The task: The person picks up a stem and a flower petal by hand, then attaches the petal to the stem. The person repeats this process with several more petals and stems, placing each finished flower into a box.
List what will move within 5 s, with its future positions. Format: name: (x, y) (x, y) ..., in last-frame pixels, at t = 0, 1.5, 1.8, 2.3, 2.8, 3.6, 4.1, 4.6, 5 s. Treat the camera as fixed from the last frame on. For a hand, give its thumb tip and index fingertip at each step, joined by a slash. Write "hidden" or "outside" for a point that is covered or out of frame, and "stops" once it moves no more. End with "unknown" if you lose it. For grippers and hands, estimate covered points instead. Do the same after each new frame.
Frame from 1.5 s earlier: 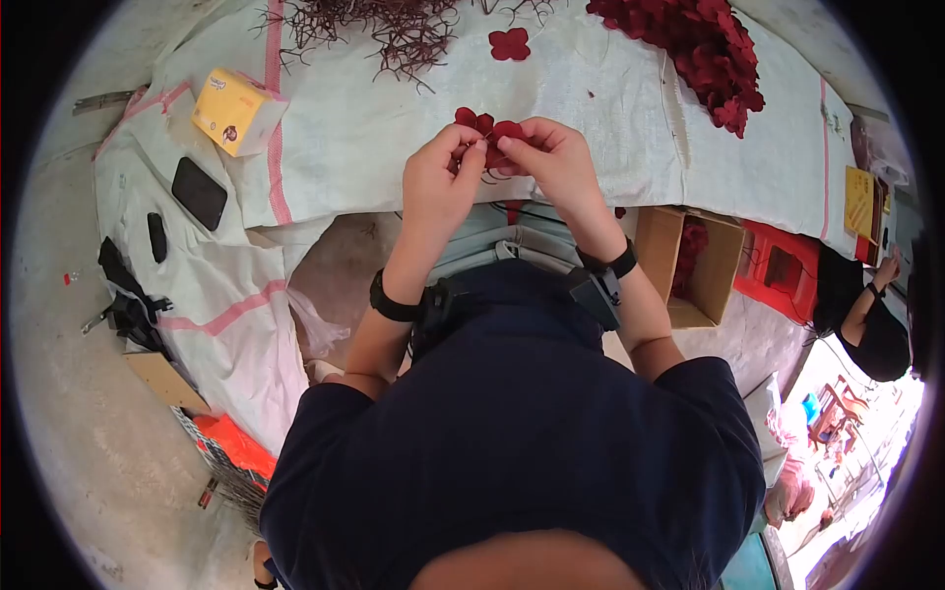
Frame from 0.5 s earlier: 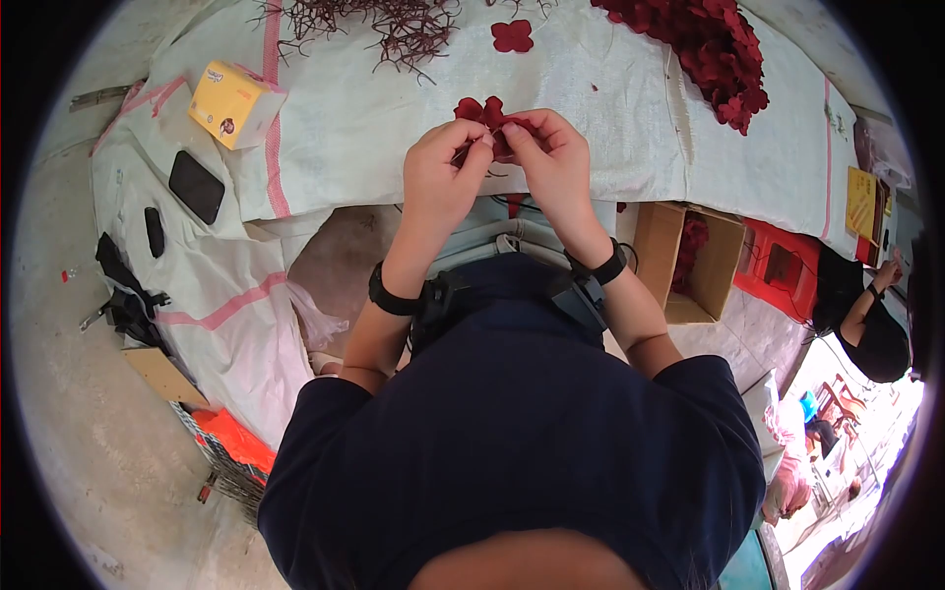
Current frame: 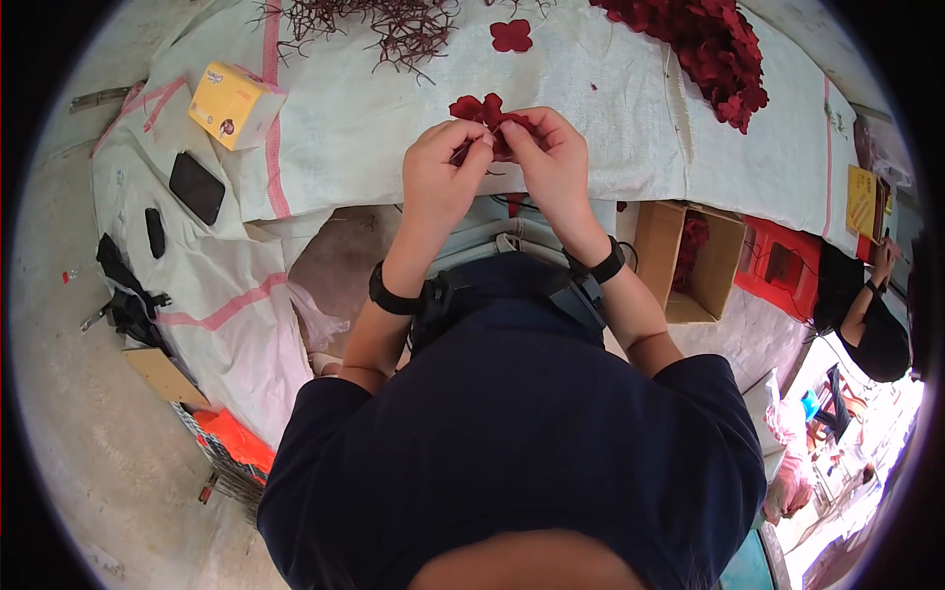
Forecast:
branched stem with red petals: (481, 125) (488, 125) (487, 125) (488, 126) (488, 128) (489, 130) (502, 118) (451, 126) (437, 120)
left hand: (480, 141)/(483, 137) (483, 141)/(484, 136) (483, 141)/(483, 135) (485, 144)/(485, 140) (489, 143)/(489, 139) (491, 146)/(491, 144) (483, 126)/(479, 114) (430, 131)/(439, 125) (426, 134)/(429, 124)
right hand: (510, 124)/(505, 120) (509, 127)/(507, 123) (510, 126)/(507, 124) (507, 127)/(504, 124) (507, 135)/(505, 129) (509, 136)/(504, 127) (523, 105)/(517, 101) (596, 42)/(598, 20) (520, 43)/(520, 30)

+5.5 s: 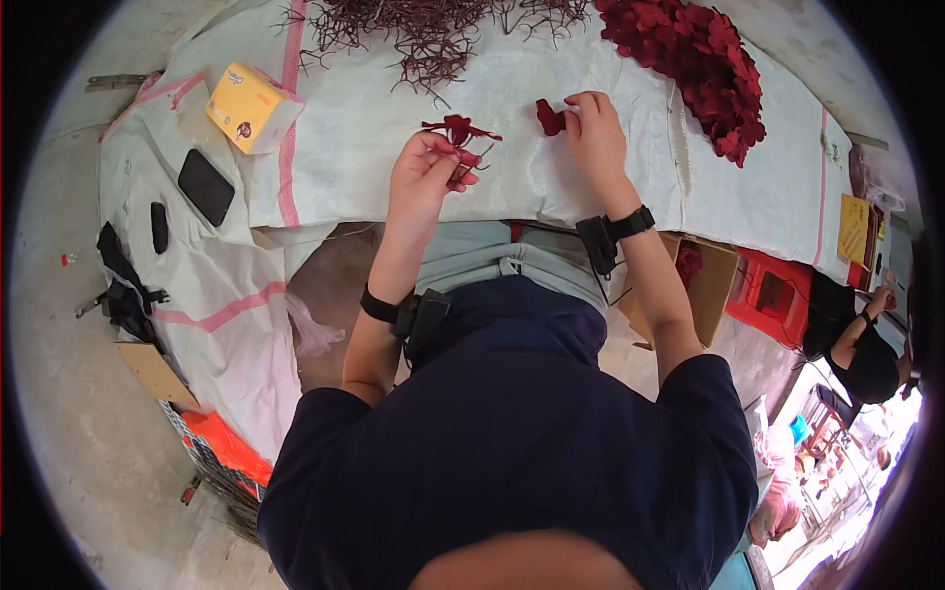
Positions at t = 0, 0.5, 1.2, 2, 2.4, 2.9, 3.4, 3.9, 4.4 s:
branched stem with red petals: (461, 147) (476, 152) (480, 160) (493, 171) (491, 166) (494, 165) (495, 166) (499, 166) (502, 162)
red four-lobed petal: (551, 117) (551, 106) (507, 141) (501, 150) (505, 150) (507, 151) stops
left hand: (451, 154)/(449, 140) (465, 153)/(470, 146) (484, 164)/(477, 165) (493, 181)/(485, 180) (489, 171)/(485, 170) (489, 169)/(486, 172) (494, 171)/(491, 173) (490, 173)/(490, 175) (501, 171)/(498, 171)
right hand: (570, 118)/(574, 105) (556, 116)/(555, 104) (508, 155)/(502, 135) (509, 163)/(505, 155) (507, 165)/(511, 162) (509, 164)/(517, 165) (510, 165)/(518, 166) (508, 166)/(510, 165) (520, 166)/(519, 160)

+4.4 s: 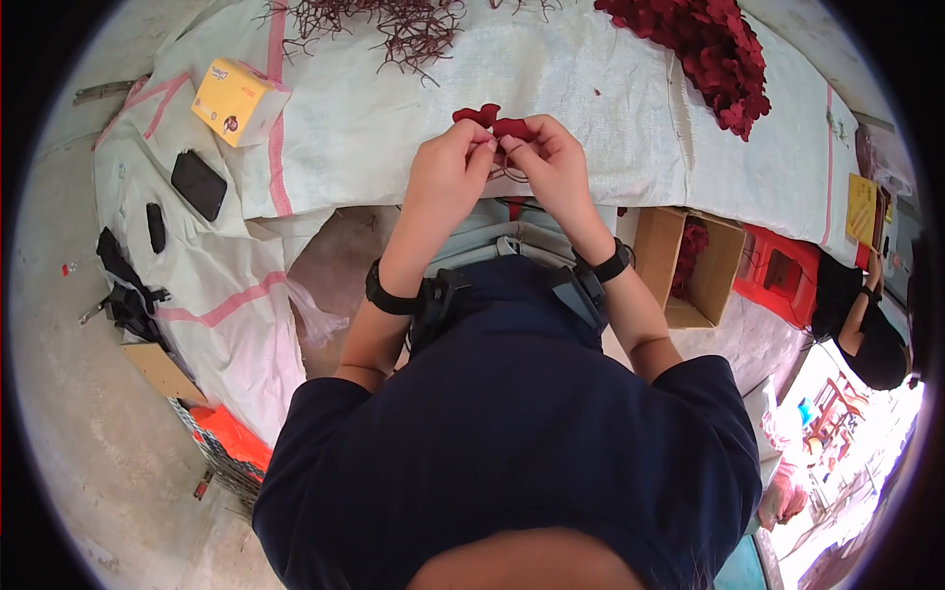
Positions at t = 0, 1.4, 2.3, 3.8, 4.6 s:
branched stem with red petals: (492, 137) (485, 137) (441, 124) (471, 157) (488, 161)
red four-lobed petal: hidden hidden hidden (610, 74) (495, 132)
left hand: (490, 146)/(488, 146) (485, 143)/(480, 147) (452, 154)/(446, 148) (469, 154)/(474, 148) (482, 144)/(487, 147)
right hand: (511, 140)/(509, 134) (504, 140)/(504, 138) (457, 134)/(460, 126) (611, 89)/(610, 73) (503, 133)/(499, 127)

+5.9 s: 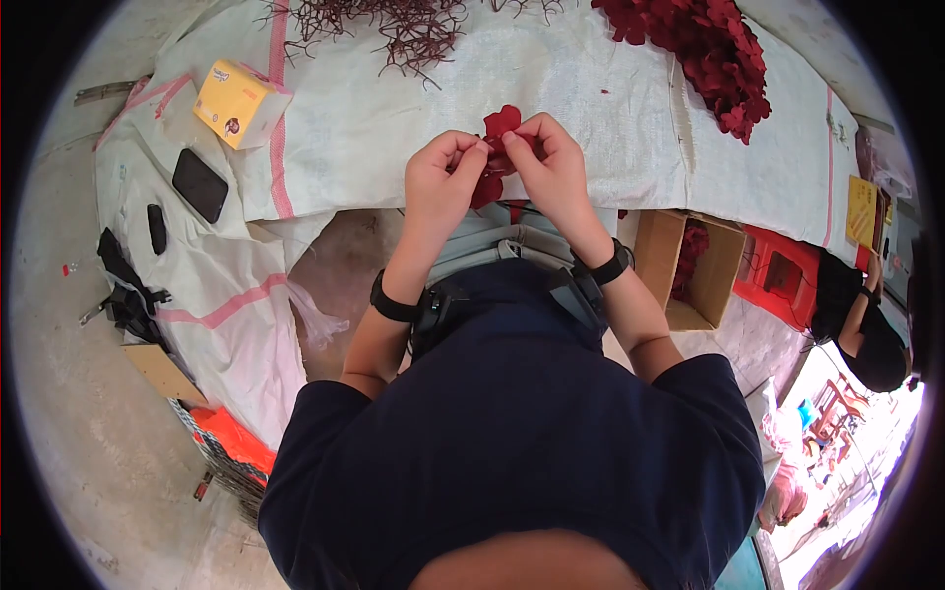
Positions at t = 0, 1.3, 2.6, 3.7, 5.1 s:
branched stem with red petals: (490, 168) (500, 164) (505, 167) (435, 143) (475, 154)
left hand: (484, 145)/(488, 151) (492, 147)/(499, 146) (495, 148)/(504, 152) (412, 132)/(411, 127) (472, 140)/(470, 138)
right hand: (506, 137)/(509, 143) (512, 139)/(514, 137) (514, 140)/(512, 136) (674, 72)/(684, 61) (528, 122)/(525, 114)

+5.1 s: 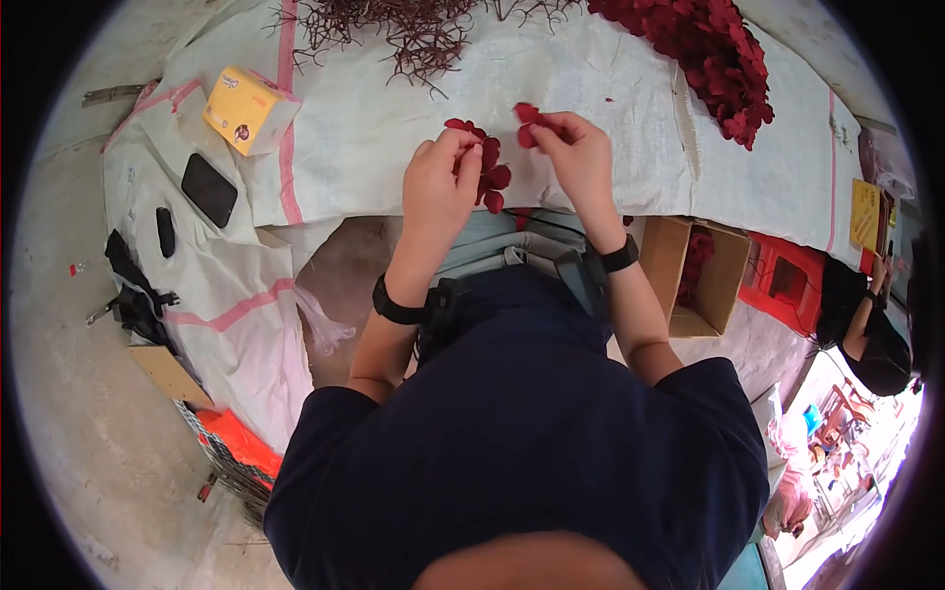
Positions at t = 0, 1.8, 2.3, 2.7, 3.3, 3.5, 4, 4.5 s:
red four-lobed petal: (527, 124) (508, 134) (506, 136) (508, 136) (505, 137) (503, 137) (505, 132) hidden
left hand: (479, 150)/(477, 148) (491, 155)/(491, 153) (490, 156)/(491, 154) (493, 154)/(494, 152) (497, 155)/(497, 154) (495, 156)/(495, 156) (490, 151)/(495, 152) (477, 145)/(476, 140)
right hand: (533, 132)/(531, 123) (516, 140)/(515, 143) (515, 145)/(514, 145) (514, 147)/(515, 147) (510, 149)/(509, 148) (509, 150)/(507, 148) (510, 143)/(509, 144) (550, 130)/(549, 123)

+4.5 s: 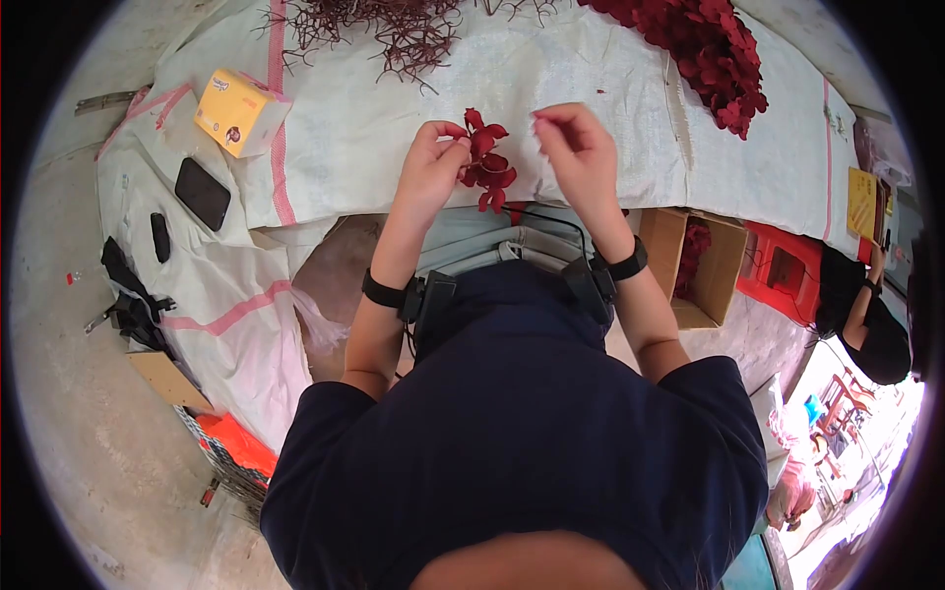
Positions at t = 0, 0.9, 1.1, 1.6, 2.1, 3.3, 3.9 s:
branched stem with red petals: (484, 159) (458, 139) (435, 159) (456, 169) (461, 175) (489, 183) (487, 183)
red four-lobed petal: hidden hidden hidden (596, 90) (575, 101) (494, 128) (491, 130)
red four-lobed petal: hidden hidden hidden (619, 115) (622, 58) stops
left hand: (467, 139)/(467, 135) (453, 142)/(452, 137) (428, 144)/(427, 144) (444, 144)/(445, 148) (453, 153)/(454, 155) (474, 156)/(478, 156) (474, 155)/(476, 155)
right hand: (540, 121)/(539, 115) (676, 77)/(684, 56) (726, 84)/(730, 68) (610, 94)/(611, 85) (588, 115)/(586, 95) (496, 139)/(497, 146) (494, 139)/(498, 146)

